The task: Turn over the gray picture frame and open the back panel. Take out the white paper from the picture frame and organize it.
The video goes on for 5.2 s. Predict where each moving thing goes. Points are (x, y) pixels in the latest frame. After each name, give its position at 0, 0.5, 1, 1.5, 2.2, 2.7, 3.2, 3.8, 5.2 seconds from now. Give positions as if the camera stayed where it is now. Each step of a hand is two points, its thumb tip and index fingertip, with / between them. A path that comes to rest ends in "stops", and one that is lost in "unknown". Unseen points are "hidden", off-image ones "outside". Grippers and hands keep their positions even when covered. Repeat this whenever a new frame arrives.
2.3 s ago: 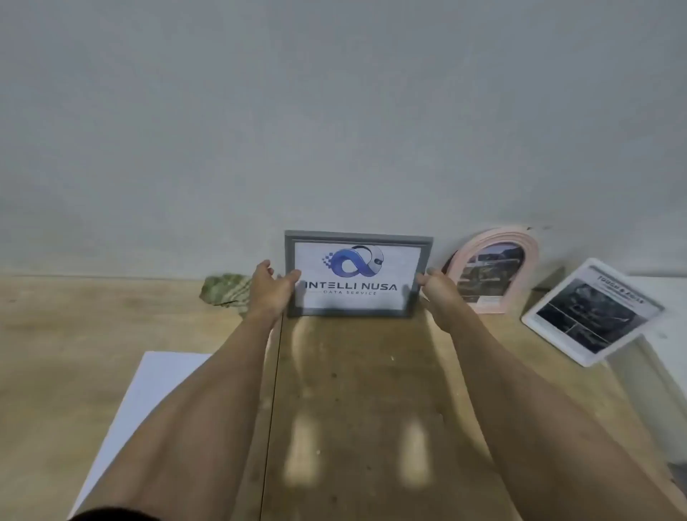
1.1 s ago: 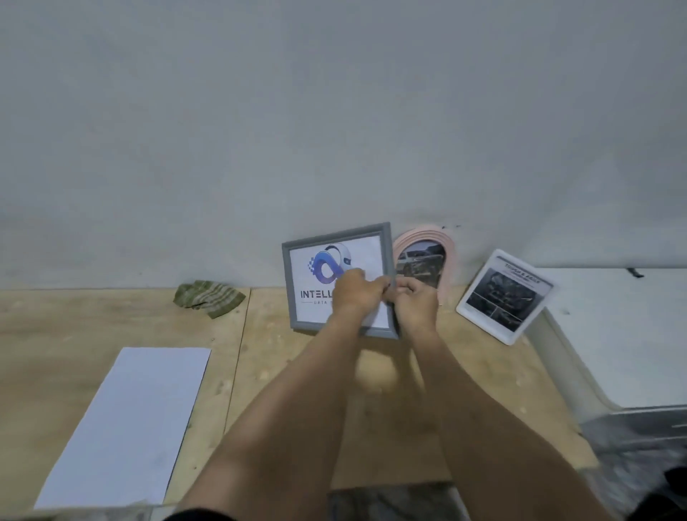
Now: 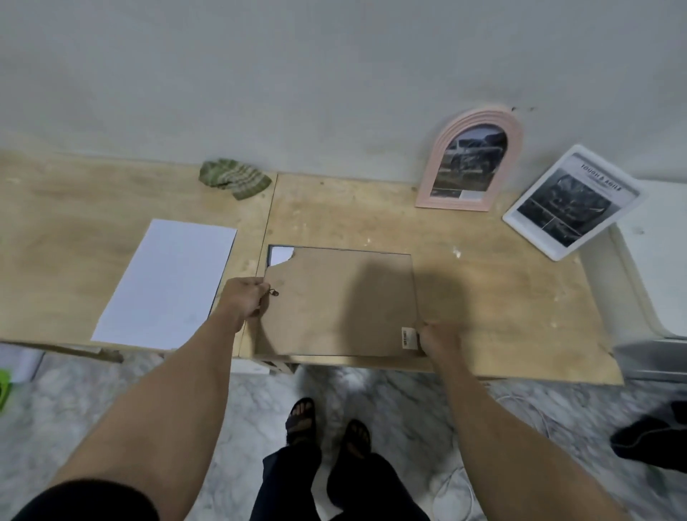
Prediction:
brown back panel: (339, 303) (336, 311) (341, 314) (344, 301) (490, 305) (497, 322) (486, 315) stops
white paper with blue logo: (281, 256) (286, 259) hidden hidden (333, 308) (333, 308) (341, 308) (340, 306) (84, 264)
left hand: (266, 286)/(273, 287) (287, 277)/(282, 270) (298, 249)/(291, 260) (299, 232)/(291, 257) (421, 301)/(420, 272) (431, 302)/(432, 302) (283, 293)/(279, 286) (278, 290)/(276, 288) outside
right hand: (423, 327)/(417, 331) (388, 339)/(399, 339) (366, 356)/(409, 320) (414, 317)/(411, 317) (582, 328)/(575, 326) (576, 340)/(564, 340) (399, 337)/(404, 314) (398, 334)/(401, 318) (122, 211)/(136, 213)

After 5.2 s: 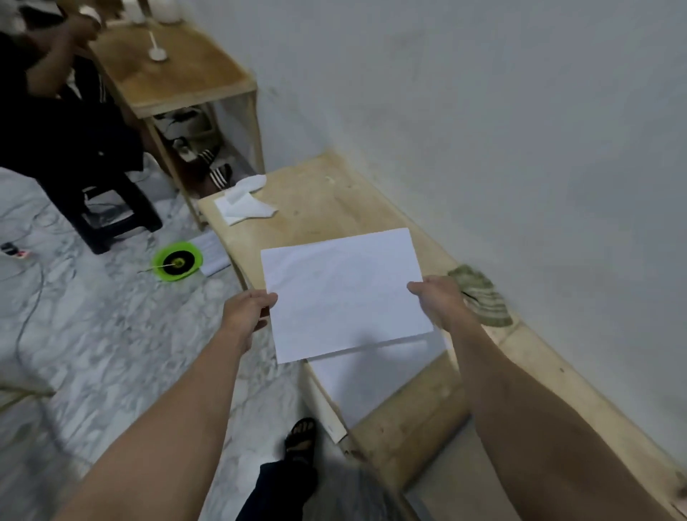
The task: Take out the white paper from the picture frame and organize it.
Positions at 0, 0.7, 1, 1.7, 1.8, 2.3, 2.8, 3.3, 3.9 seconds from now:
white paper with blue logo: (345, 294) (316, 267) stops
white paper with dark printed front: (376, 371) (376, 371) (376, 371) (376, 351) (381, 351) (375, 352) (448, 394) outside outside
left hand: (278, 296)/(273, 297) (264, 271)/(259, 275) (283, 304)/(276, 315) (322, 372)/(323, 375) (333, 372)/(327, 375) (311, 361)/(308, 356) (375, 357)/(373, 347) (462, 461)/(464, 450) (458, 445)/(473, 443)
right hand: (408, 288)/(415, 295) (359, 240)/(367, 240) (394, 275)/(397, 274) (422, 326)/(428, 317) (424, 323)/(432, 313) (431, 330)/(436, 330) (516, 416)/(515, 419) outside outside

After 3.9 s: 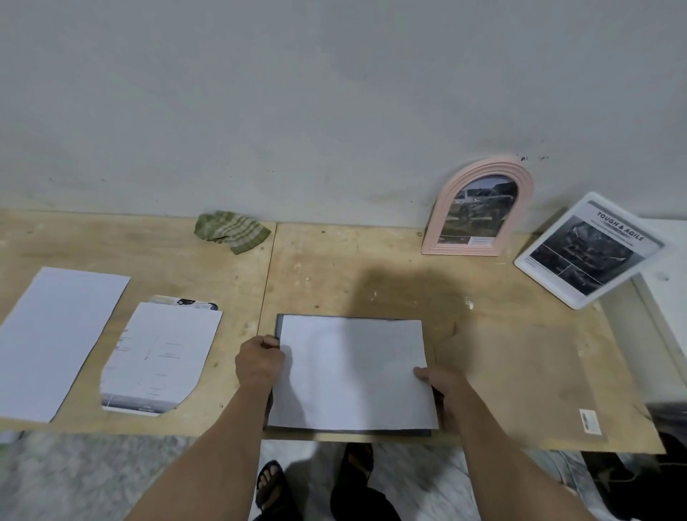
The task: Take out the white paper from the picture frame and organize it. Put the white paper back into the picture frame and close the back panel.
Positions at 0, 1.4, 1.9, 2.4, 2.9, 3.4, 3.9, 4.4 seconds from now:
gray picture frame: (350, 374) (350, 374) (350, 374) (350, 374) (350, 374) (349, 370) (349, 356) (340, 362)
brown back panel: (520, 381) (528, 376) (536, 367) (361, 366) (346, 375) (352, 372) (349, 356) (340, 363)
white paper with dark printed front: (352, 373) (368, 392) (368, 392) (368, 392) (368, 392) (292, 323) (287, 315) (280, 318)
left hand: (273, 355)/(281, 344) (481, 368)/(477, 376) (462, 351)/(460, 352) (282, 373)/(280, 375) (271, 379)/(272, 378) (275, 384)/(276, 367) (273, 362)/(279, 369) (261, 362)/(266, 368)
right hand: (411, 373)/(417, 380) (584, 391)/(602, 391) (620, 399)/(613, 404) (442, 380)/(442, 378) (429, 393)/(425, 394) (428, 379)/(424, 380) (416, 365)/(418, 376) (403, 381)/(400, 381)

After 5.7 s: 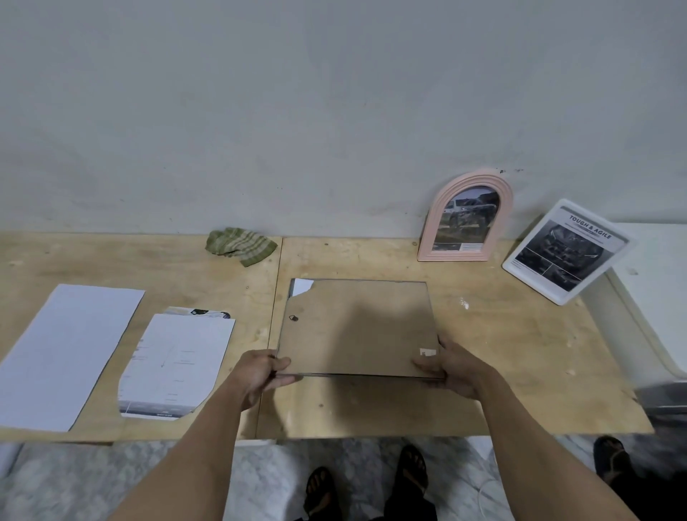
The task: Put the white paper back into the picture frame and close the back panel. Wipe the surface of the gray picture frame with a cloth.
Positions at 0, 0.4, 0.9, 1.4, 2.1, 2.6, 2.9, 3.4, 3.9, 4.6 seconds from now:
gray picture frame: (360, 328) (354, 316) (365, 313) (403, 258) (314, 293) (259, 334) (236, 336) (237, 324) (247, 294) (233, 307)
brown back panel: (360, 328) (354, 316) (365, 313) (403, 258) hidden hidden hidden hidden hidden hidden
white paper with dark printed front: (302, 286) (296, 282) (303, 281) (349, 259) (309, 294) (250, 332) (226, 327) (224, 315) (229, 296) (213, 319)
green striped cloth: (240, 245) (240, 245) (240, 245) (240, 245) (240, 245) (240, 245) (233, 243) (242, 242) (211, 334) (181, 354)
left hand: (289, 366)/(290, 365) (306, 351)/(304, 340) (321, 352)/(313, 340) (342, 249)/(342, 258) (241, 293)/(252, 289) (182, 344)/(187, 334) (164, 353)/(166, 342) (164, 344)/(166, 334) (163, 325)/(165, 304) (133, 351)/(134, 327)
right hand: (410, 359)/(412, 337) (410, 338)/(416, 329) (379, 347)/(382, 337) (403, 297)/(413, 289) (386, 278)/(408, 278) (317, 272)/(333, 274) (234, 243)/(246, 233) (242, 224)/(244, 232) (222, 350)/(189, 359) (177, 387)/(147, 386)

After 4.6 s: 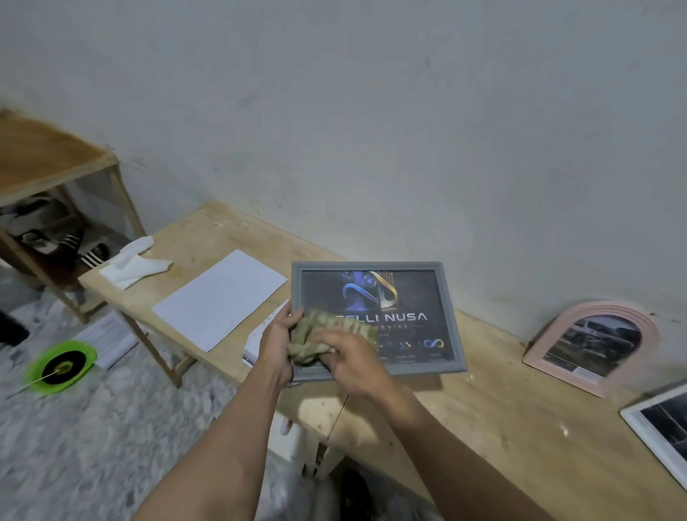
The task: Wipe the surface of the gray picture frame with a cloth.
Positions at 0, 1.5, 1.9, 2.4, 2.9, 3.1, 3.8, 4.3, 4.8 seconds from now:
gray picture frame: (375, 319) (365, 297) (380, 301) (373, 301) (363, 292) (356, 289) (391, 290) (385, 285) (394, 287)
white paper with dark printed front: (375, 319) (365, 297) (380, 301) (373, 301) (363, 292) (356, 289) (391, 290) (385, 285) (394, 287)
green striped cloth: (320, 335) (319, 346) (319, 261) (315, 277) (417, 276) (415, 341) (429, 242) (438, 256) (363, 332)
left hand: (304, 315)/(309, 300) (294, 294)/(300, 289) (306, 282)/(314, 276) (309, 291)/(315, 277) (293, 272)/(294, 264) (294, 270)/(293, 263) (317, 267)/(325, 258) (319, 259)/(324, 250) (323, 273)/(308, 266)
right hand: (327, 355)/(309, 343) (344, 348)/(312, 347) (329, 282)/(317, 258) (329, 293)/(313, 267) (435, 304)/(419, 277) (437, 359)/(413, 342) (443, 260)/(416, 229) (463, 260)/(449, 232) (369, 320)/(357, 315)

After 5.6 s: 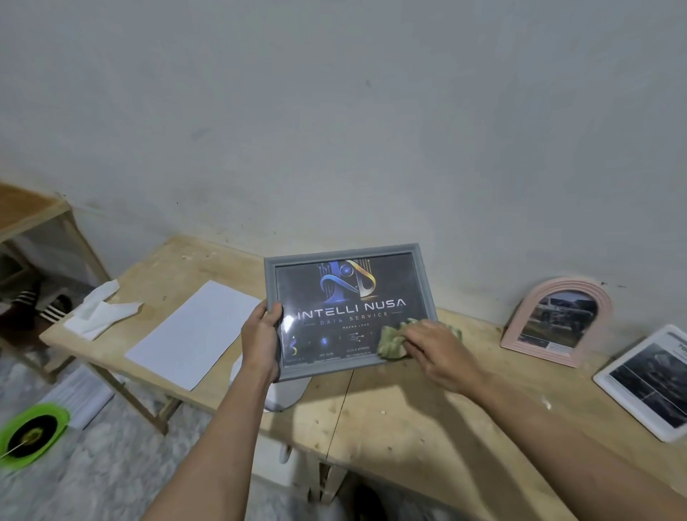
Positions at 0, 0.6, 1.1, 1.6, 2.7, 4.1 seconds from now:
gray picture frame: (350, 310) (344, 308) (358, 309) (378, 298) (360, 273) (336, 298)
white paper with dark printed front: (350, 310) (344, 308) (358, 309) (378, 298) (360, 273) (336, 298)
green striped cloth: (403, 341) (356, 337) (391, 284) (345, 288) (409, 245) (327, 320)
left hand: (282, 304)/(279, 301) (276, 304)/(283, 299) (283, 305)/(290, 296) (300, 295)/(307, 273) (282, 267)/(272, 249) (284, 303)/(280, 291)
right hand: (405, 340)/(397, 339) (373, 328)/(363, 329) (368, 296)/(382, 257) (304, 300)/(304, 270) (425, 264)/(409, 232) (332, 308)/(324, 313)

